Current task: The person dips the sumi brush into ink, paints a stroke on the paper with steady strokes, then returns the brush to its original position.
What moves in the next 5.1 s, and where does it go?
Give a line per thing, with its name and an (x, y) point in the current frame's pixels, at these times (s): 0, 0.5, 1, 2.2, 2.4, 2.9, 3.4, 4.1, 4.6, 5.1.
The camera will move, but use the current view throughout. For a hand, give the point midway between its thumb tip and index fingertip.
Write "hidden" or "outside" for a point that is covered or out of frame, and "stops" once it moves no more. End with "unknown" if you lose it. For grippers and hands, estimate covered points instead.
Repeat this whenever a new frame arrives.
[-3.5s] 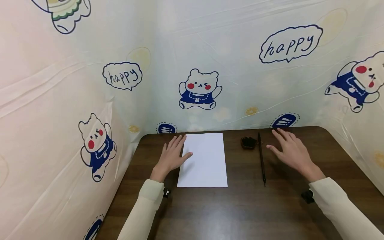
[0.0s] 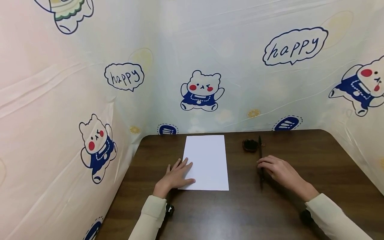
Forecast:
long dark sumi brush: (261, 159) (261, 156) (262, 151) (268, 136) (267, 135) (265, 133) (265, 133) (268, 135) stops
right hand: (256, 169) (255, 166) (256, 156) (262, 137) (261, 136) (259, 133) (260, 132) (264, 133) (266, 130) (267, 129)

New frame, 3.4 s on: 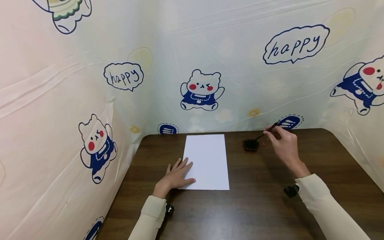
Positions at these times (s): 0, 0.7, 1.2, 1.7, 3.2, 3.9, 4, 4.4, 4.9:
long dark sumi brush: (265, 132) (269, 134) (269, 133) (270, 132) (273, 135) (278, 138) (278, 138) (279, 138) (282, 137)
right hand: (260, 131) (264, 132) (266, 130) (267, 128) (272, 131) (279, 134) (279, 134) (280, 134) (283, 134)

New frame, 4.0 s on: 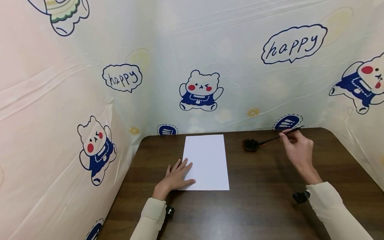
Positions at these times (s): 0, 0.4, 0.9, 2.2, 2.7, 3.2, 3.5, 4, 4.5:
long dark sumi brush: (277, 137) (278, 137) (281, 137) (285, 141) (286, 141) (288, 137) (284, 134) stops
right hand: (278, 134) (279, 134) (282, 133) (286, 136) (287, 137) (290, 131) (286, 128) (286, 131) (288, 131)

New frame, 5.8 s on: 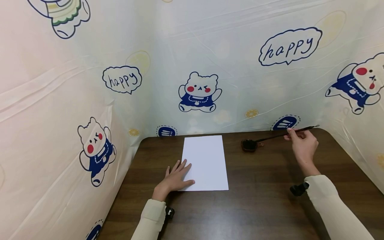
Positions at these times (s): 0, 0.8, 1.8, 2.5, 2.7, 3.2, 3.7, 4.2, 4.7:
right hand: (284, 129) (290, 133) (289, 130) (288, 133) (289, 134) (290, 134) (291, 134) (291, 133) (293, 130)

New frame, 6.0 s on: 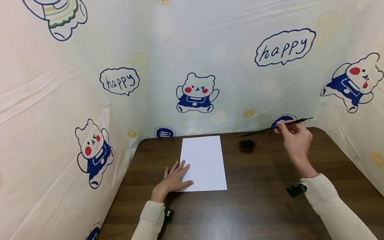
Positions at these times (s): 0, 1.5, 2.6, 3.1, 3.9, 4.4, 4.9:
long dark sumi brush: (274, 127) (239, 129) (220, 133) (214, 135) (206, 137) (203, 139) (202, 140)
right hand: (275, 123) (238, 125) (219, 128) (212, 130) (203, 134) (199, 136) (198, 138)

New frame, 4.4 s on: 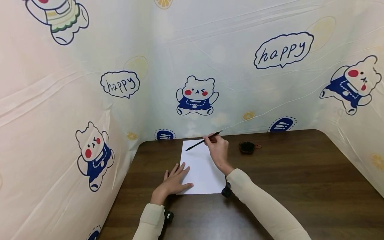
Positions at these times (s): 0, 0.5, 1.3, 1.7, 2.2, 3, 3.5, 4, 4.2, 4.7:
long dark sumi brush: (203, 141) (202, 142) (201, 148) (201, 148) (202, 148) (210, 146) (213, 146) (218, 146) (220, 145) (226, 144)
right hand: (199, 138) (198, 140) (197, 143) (197, 143) (198, 144) (206, 142) (209, 142) (214, 141) (217, 141) (222, 140)

